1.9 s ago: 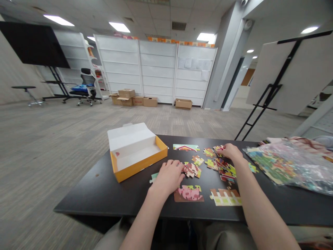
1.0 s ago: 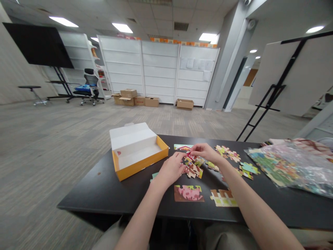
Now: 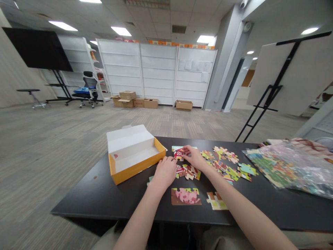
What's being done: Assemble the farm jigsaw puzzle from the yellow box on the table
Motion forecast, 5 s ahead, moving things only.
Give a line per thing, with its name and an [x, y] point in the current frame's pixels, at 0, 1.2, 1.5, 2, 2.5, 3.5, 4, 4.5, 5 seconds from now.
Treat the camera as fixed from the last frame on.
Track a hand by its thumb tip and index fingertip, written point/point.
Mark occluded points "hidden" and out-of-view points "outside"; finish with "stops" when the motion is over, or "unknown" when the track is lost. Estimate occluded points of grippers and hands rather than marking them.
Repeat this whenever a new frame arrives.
brown and cream cow puzzle section: [190, 172] [190, 172] [190, 172] [190, 172] [190, 172] [190, 172] [190, 172] [190, 172] [203, 179]
left hand: [175, 165]/[177, 162] [182, 170]/[177, 161] [182, 170]/[177, 161] [181, 170]/[176, 166] [178, 167]/[174, 164] [173, 163]/[172, 161] [172, 163]/[171, 161] [182, 176]/[180, 168] [175, 169]/[177, 160]
right hand: [182, 156]/[182, 151] [179, 158]/[175, 155] [178, 157]/[175, 154] [178, 158]/[175, 154] [178, 157]/[175, 153] [179, 158]/[175, 154] [179, 157]/[175, 153] [183, 157]/[185, 158] [198, 176]/[198, 172]

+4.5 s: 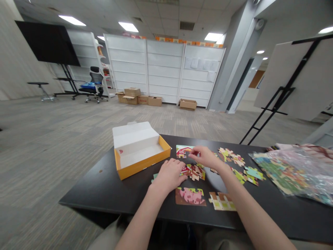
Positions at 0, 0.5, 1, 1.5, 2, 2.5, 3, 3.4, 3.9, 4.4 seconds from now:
red and green barn window piece: hidden [184, 164] [182, 162] [188, 161] [197, 157] [198, 154] stops
brown and cream cow puzzle section: [195, 172] [208, 180] [222, 183] stops
left hand: [186, 176]/[184, 168] [179, 168]/[182, 159] [178, 165]/[180, 153] [186, 167]/[185, 152] [184, 168]/[185, 156] [183, 169]/[185, 158] [183, 169]/[185, 159] [183, 170]/[185, 163] stops
right hand: [188, 156]/[190, 157] [203, 177]/[202, 173] [213, 175]/[209, 169] [194, 169]/[190, 158] [201, 159]/[200, 156] [201, 157]/[200, 152] [204, 160]/[204, 154] [203, 159]/[200, 155] [207, 159]/[199, 156] [228, 148]/[229, 149]

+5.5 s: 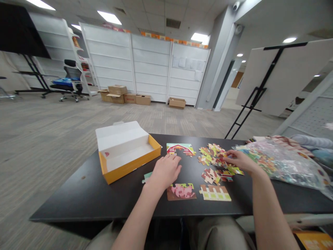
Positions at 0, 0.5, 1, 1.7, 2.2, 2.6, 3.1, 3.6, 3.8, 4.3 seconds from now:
dark red barn door piece: [223, 159] [186, 158] [169, 161] [180, 161] [181, 163] [180, 162] [181, 158] [182, 157] [182, 158] [189, 150]
light blue and green puzzle piece: hidden hidden [171, 170] hidden hidden hidden [176, 171] [178, 172] [179, 172] [180, 174]
left hand: [180, 166]/[181, 161] [185, 164]/[186, 155] [165, 163]/[168, 158] [181, 159]/[178, 155] [183, 162]/[176, 159] [174, 165]/[173, 160] [175, 173]/[177, 170] [181, 174]/[181, 172] [182, 173]/[182, 172] [180, 168]/[178, 171]
right hand: [220, 159]/[223, 159] [193, 155]/[193, 155] [234, 153]/[228, 151] [238, 166]/[233, 162] [216, 156]/[214, 156] [182, 159]/[182, 158] [183, 159]/[179, 155] [183, 161]/[180, 157] [184, 159]/[183, 157] [189, 146]/[193, 146]

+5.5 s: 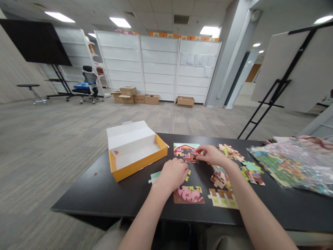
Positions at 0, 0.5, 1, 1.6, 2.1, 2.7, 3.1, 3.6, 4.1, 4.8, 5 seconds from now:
light blue and green puzzle piece: [187, 176] [187, 176] [187, 176] [187, 176] [187, 176] [187, 176] [187, 176] [187, 176] [186, 175] [183, 170] [180, 169]
left hand: [187, 168]/[185, 172] [187, 162]/[188, 161] [189, 163]/[188, 163] [189, 166]/[189, 166] [186, 165]/[186, 166] [189, 168]/[190, 165] [190, 168]/[190, 167] [187, 167]/[187, 165] [188, 175]/[187, 171] [183, 174]/[182, 168] [180, 173]/[180, 165]
right hand: [197, 157]/[196, 154] [198, 156]/[196, 157] [193, 163]/[194, 158] [201, 156]/[199, 157] [201, 154]/[201, 156] [202, 157]/[200, 157] [203, 156]/[199, 157] [207, 152]/[204, 153] [213, 155]/[216, 157] [236, 143]/[234, 144] [231, 147]/[233, 150]

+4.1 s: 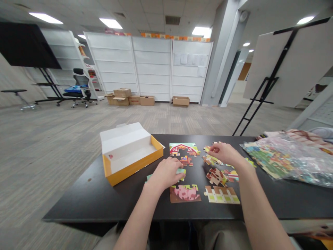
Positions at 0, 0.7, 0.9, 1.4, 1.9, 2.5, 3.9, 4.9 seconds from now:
red and purple barn piece: hidden hidden hidden hidden hidden [248, 162] [175, 157] [177, 158]
light blue and green puzzle piece: [181, 174] [178, 169] [176, 169] [169, 168] [167, 168] [170, 168] hidden hidden
left hand: [184, 174]/[182, 170] [179, 173]/[178, 167] [176, 172]/[176, 165] [166, 172]/[170, 166] [164, 172]/[167, 166] [168, 171]/[170, 165] [174, 168]/[175, 157] [174, 163]/[176, 159]
right hand: [208, 153]/[210, 155] [229, 140]/[227, 141] [225, 144]/[227, 146] [229, 142]/[230, 145] [242, 152]/[241, 148] [242, 159]/[247, 162] [179, 157]/[179, 158] [189, 167]/[186, 160]

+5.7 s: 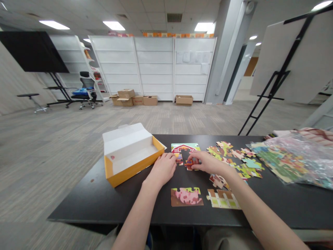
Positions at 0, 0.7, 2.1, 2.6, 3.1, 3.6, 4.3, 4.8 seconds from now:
dark red barn door piece: [191, 164] [186, 159] [188, 160] stops
left hand: [175, 164]/[178, 160] [174, 165]/[181, 159] [175, 163]/[178, 160] [166, 160]/[170, 158] [166, 162]/[169, 159] [174, 162]/[176, 161] stops
right hand: [192, 167]/[189, 164] [188, 160]/[182, 161] [194, 156]/[194, 156] [216, 145]/[217, 147] [221, 160]/[224, 156] [224, 159]/[227, 157] [220, 146]/[226, 147] [232, 136]/[233, 140]

